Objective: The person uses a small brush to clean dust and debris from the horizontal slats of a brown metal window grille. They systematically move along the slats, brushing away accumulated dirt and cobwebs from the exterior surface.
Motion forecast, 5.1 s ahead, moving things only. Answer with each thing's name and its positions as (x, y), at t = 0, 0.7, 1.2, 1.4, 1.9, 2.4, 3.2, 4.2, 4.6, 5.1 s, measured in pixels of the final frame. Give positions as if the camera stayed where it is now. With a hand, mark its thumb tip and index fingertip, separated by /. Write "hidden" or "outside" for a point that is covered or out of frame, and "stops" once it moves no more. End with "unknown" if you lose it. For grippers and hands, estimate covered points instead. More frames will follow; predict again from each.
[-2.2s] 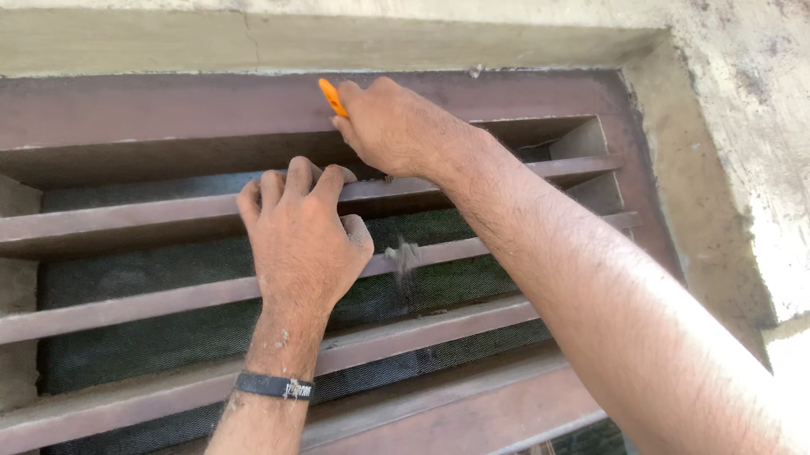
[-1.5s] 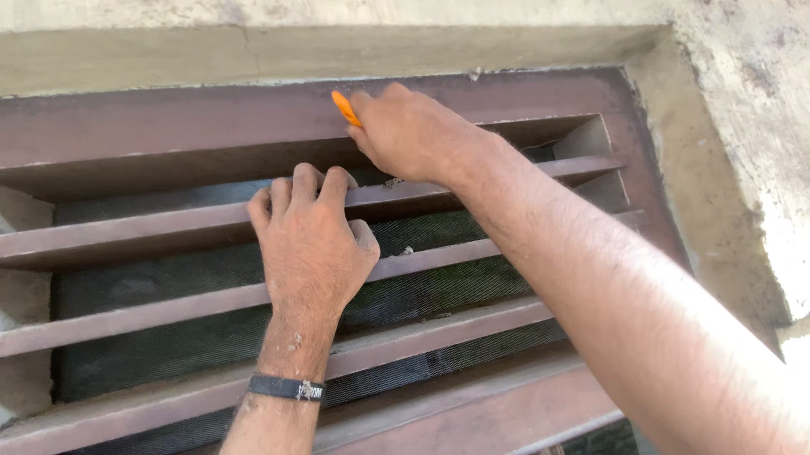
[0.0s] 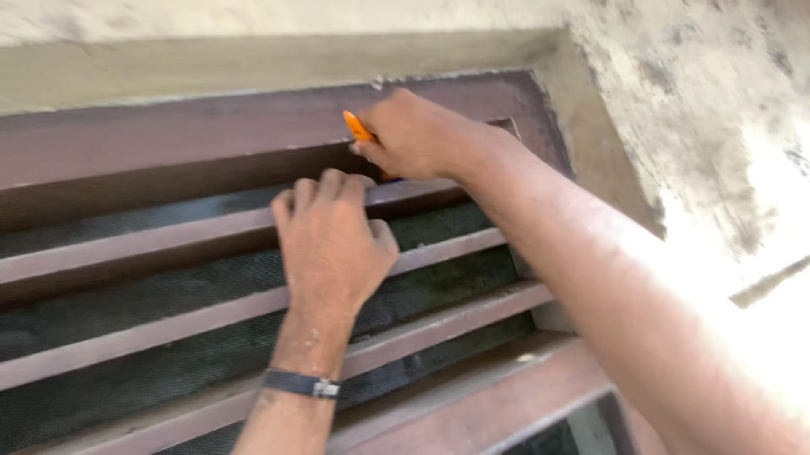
small orange-handled paintbrush: (367, 138) (385, 151) (445, 138) (456, 143) (494, 82) (475, 122) (566, 112) (553, 165) (557, 145) (536, 163)
left hand: (366, 226)/(363, 188) (377, 216)/(367, 185) (402, 217)/(395, 174) (425, 212)/(419, 174) (428, 219)/(415, 173) (428, 221)/(417, 175) (429, 225)/(417, 174) (419, 237)/(416, 212) (419, 238)/(409, 226) (420, 240)/(407, 227)
right hand: (359, 146)/(382, 149) (382, 155)/(407, 148) (435, 153)/(455, 143) (453, 153)/(469, 148) (484, 85)/(502, 86) (468, 128)/(483, 122) (548, 123)/(551, 111) (541, 172)/(558, 163) (545, 166)/(544, 154) (533, 174)/(539, 160)

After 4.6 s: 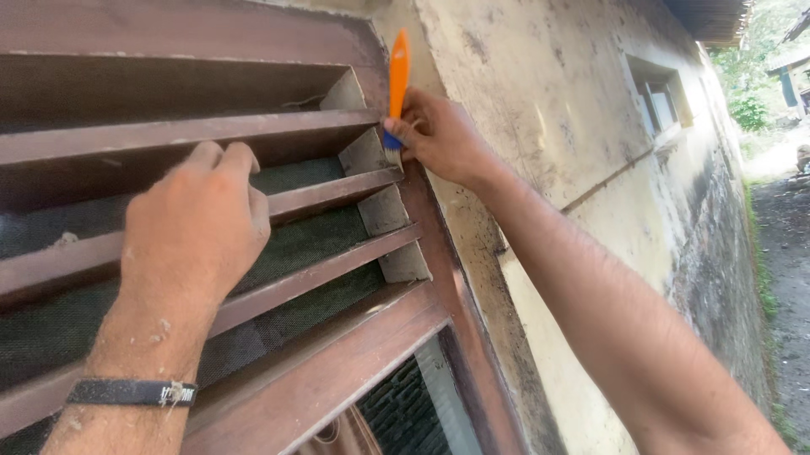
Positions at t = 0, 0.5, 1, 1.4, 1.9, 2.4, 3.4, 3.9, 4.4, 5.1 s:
small orange-handled paintbrush: (397, 99) (379, 116) (421, 171) (424, 85) (382, 86) (389, 69) (420, 160) (385, 175) (405, 186) (451, 187)
left hand: (251, 193)/(238, 179) (254, 196)/(237, 182) (254, 194)/(240, 181) (254, 190)/(236, 180) (260, 193)/(238, 183) (250, 189)/(241, 173) (272, 278)/(269, 267) (271, 288)/(262, 266) (278, 285)/(268, 255) (262, 297)/(263, 279)
right hand: (387, 118)/(386, 108) (376, 126)/(382, 114) (408, 181)/(416, 171) (407, 122)/(415, 102) (368, 104)/(376, 96) (374, 76)/(381, 69) (406, 176)/(412, 172) (388, 203)/(401, 200) (400, 210)/(407, 199) (431, 193)/(429, 189)

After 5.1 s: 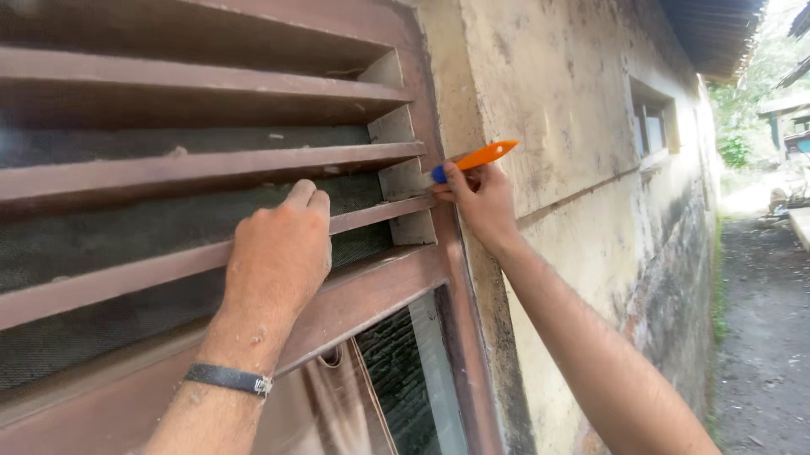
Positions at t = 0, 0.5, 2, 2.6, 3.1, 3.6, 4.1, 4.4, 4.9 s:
small orange-handled paintbrush: (466, 163) (401, 136) (18, 75) outside outside hidden hidden outside outside
left hand: (308, 227)/(309, 213) (308, 228)/(314, 213) outside unknown
right hand: (449, 166)/(447, 163) (379, 132)/(384, 140) outside/(34, 102) outside outside unknown

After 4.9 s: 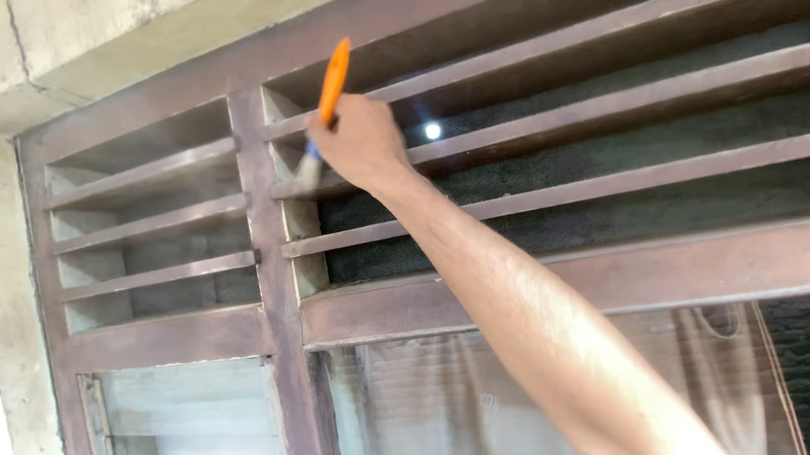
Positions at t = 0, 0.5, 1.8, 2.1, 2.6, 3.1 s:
small orange-handled paintbrush: (324, 118) (346, 177) (413, 267) (570, 274) (381, 323) (712, 293)
left hand: (284, 383)/(259, 363) (302, 212)/(296, 195) (310, 243)/(300, 228) (313, 244)/(304, 229) (276, 331)/(264, 328) (384, 344)/(374, 325)
right hand: (313, 128)/(329, 132) (338, 186)/(360, 182) (400, 284)/(405, 270) (524, 270)/(534, 268) (357, 324)/(363, 316) (667, 270)/(672, 266)

